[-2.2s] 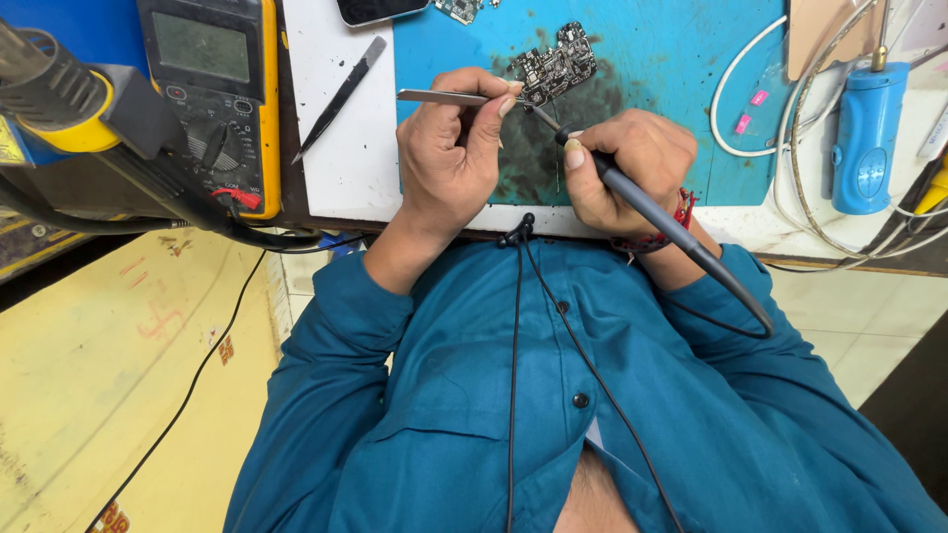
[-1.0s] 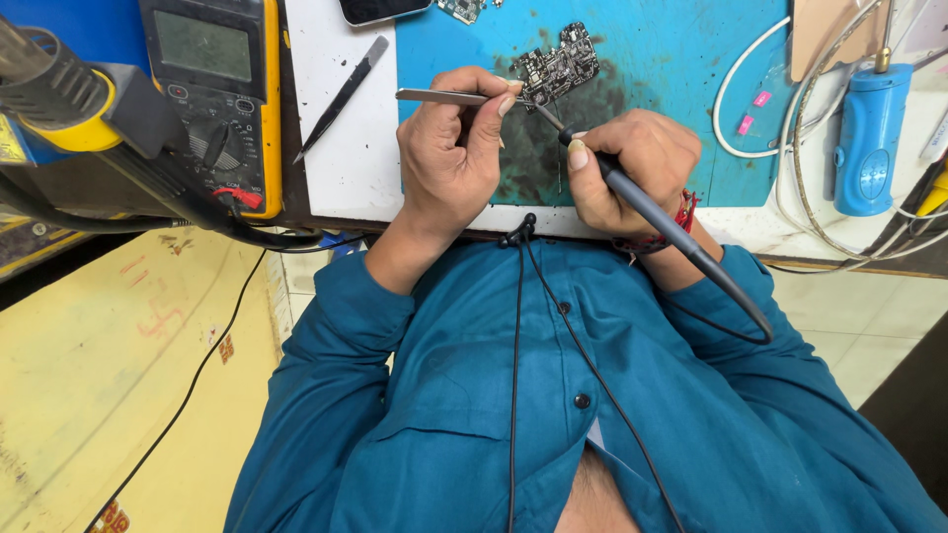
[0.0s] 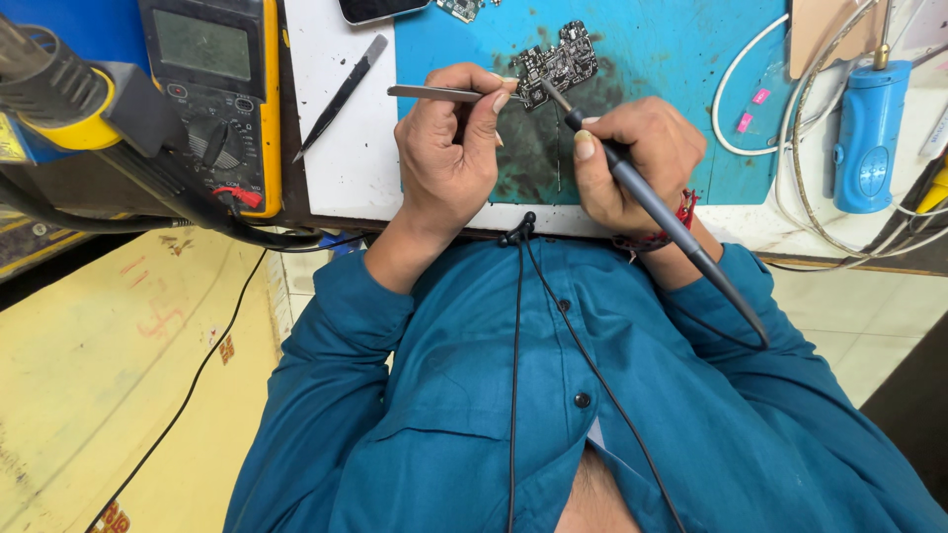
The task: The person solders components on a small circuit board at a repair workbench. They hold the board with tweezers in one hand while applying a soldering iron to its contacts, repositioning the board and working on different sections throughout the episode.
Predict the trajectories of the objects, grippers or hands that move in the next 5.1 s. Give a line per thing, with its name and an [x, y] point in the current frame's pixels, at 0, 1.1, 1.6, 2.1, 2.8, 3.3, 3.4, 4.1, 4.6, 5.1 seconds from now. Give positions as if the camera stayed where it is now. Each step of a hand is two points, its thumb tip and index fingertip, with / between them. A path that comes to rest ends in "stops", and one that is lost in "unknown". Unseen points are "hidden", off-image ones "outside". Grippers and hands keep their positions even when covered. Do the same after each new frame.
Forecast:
right hand: [583, 130]/[599, 130] [574, 136]/[592, 147] stops

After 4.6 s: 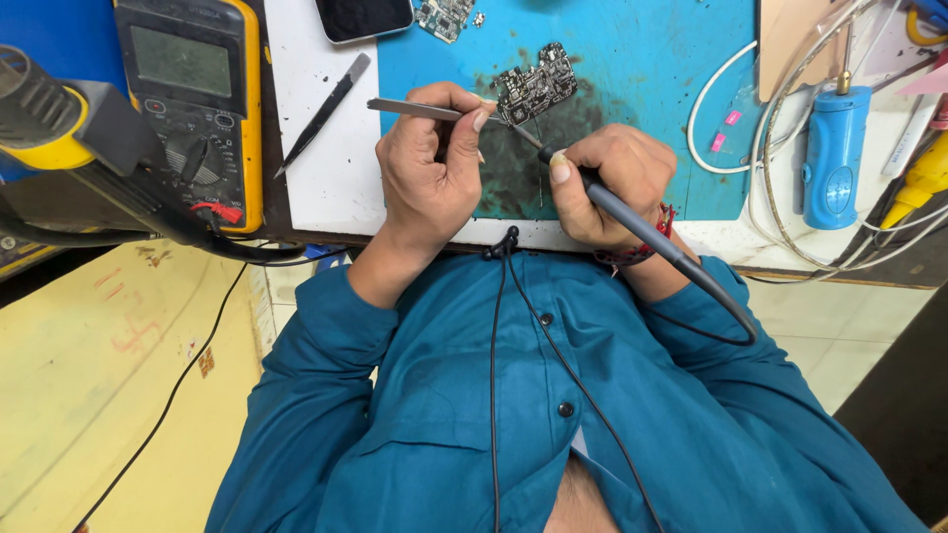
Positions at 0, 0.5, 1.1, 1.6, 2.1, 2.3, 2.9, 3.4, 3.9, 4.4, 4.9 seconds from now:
grey soldering iron: [603, 197] [603, 196] [603, 197] [602, 196] [603, 197] [603, 197] [604, 197] [601, 194] [602, 194] [623, 173] [614, 184]
right hand: [556, 153]/[573, 163] [557, 151]/[575, 162] [558, 150]/[576, 163] [557, 151]/[575, 164] [558, 153]/[576, 163] [558, 151]/[576, 164] [559, 149]/[577, 160] [557, 149]/[575, 160] [559, 149]/[575, 159] [561, 149]/[583, 126] [565, 147]/[575, 150]

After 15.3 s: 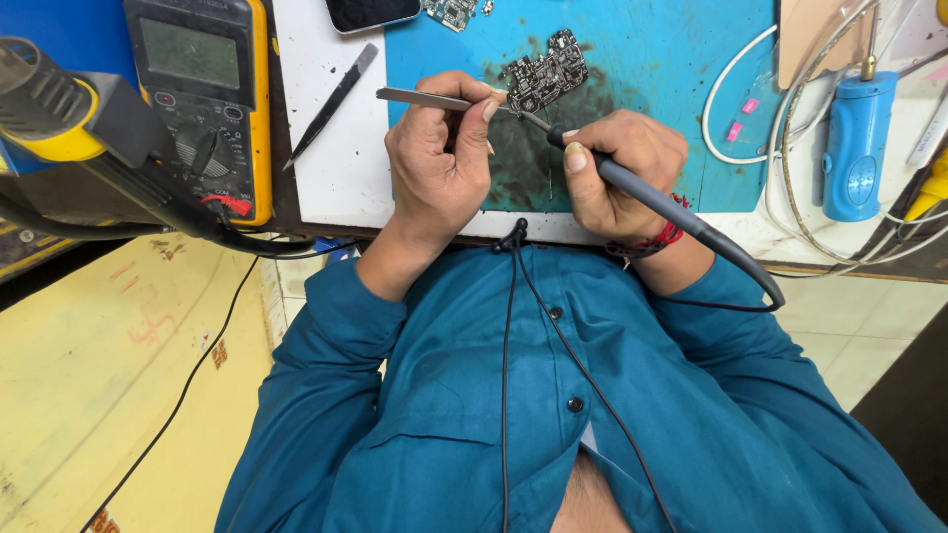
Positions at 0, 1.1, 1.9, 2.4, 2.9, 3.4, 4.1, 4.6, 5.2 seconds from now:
right hand: [570, 140]/[583, 140] [571, 140]/[582, 143] [576, 140]/[587, 143] [578, 138]/[591, 144] [577, 137]/[591, 143] [576, 138]/[586, 144] [575, 137]/[585, 142] [572, 136]/[582, 142] [580, 109]/[582, 88]

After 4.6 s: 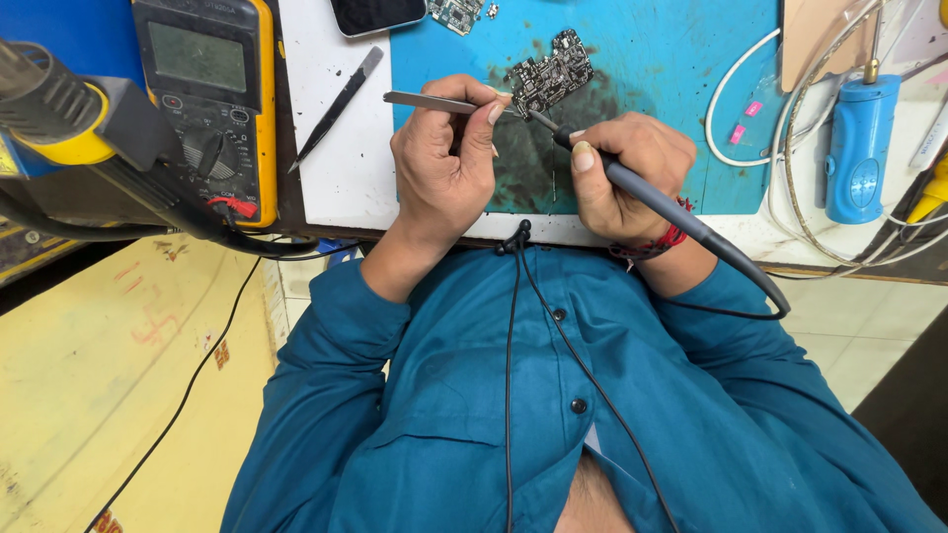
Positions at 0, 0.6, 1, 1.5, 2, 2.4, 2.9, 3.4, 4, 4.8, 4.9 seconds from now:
silver metal tweezers: [449, 105] [443, 99] [453, 143] [410, 52] outside outside [443, 41] [432, 100] [462, 109] stops
grey soldering iron: [627, 179] [629, 167] [584, 115] [602, 128] [624, 127] [622, 135] [662, 118] [670, 176] [679, 182] [663, 188] [662, 188]
left hand: [495, 103]/[487, 94] [486, 94]/[478, 84] [485, 137]/[477, 108] [464, 40]/[457, 6] outside outside outside [490, 96]/[487, 86] [513, 104]/[508, 95] stops
right hand: [579, 140]/[589, 145] [587, 113]/[590, 92] [523, 107]/[590, 24] [554, 107]/[591, 42] [570, 104]/[604, 54] [568, 113]/[605, 65] [628, 92]/[673, 33] [617, 146]/[633, 116] [627, 149]/[639, 131] [618, 144]/[626, 147] [616, 144]/[625, 148]

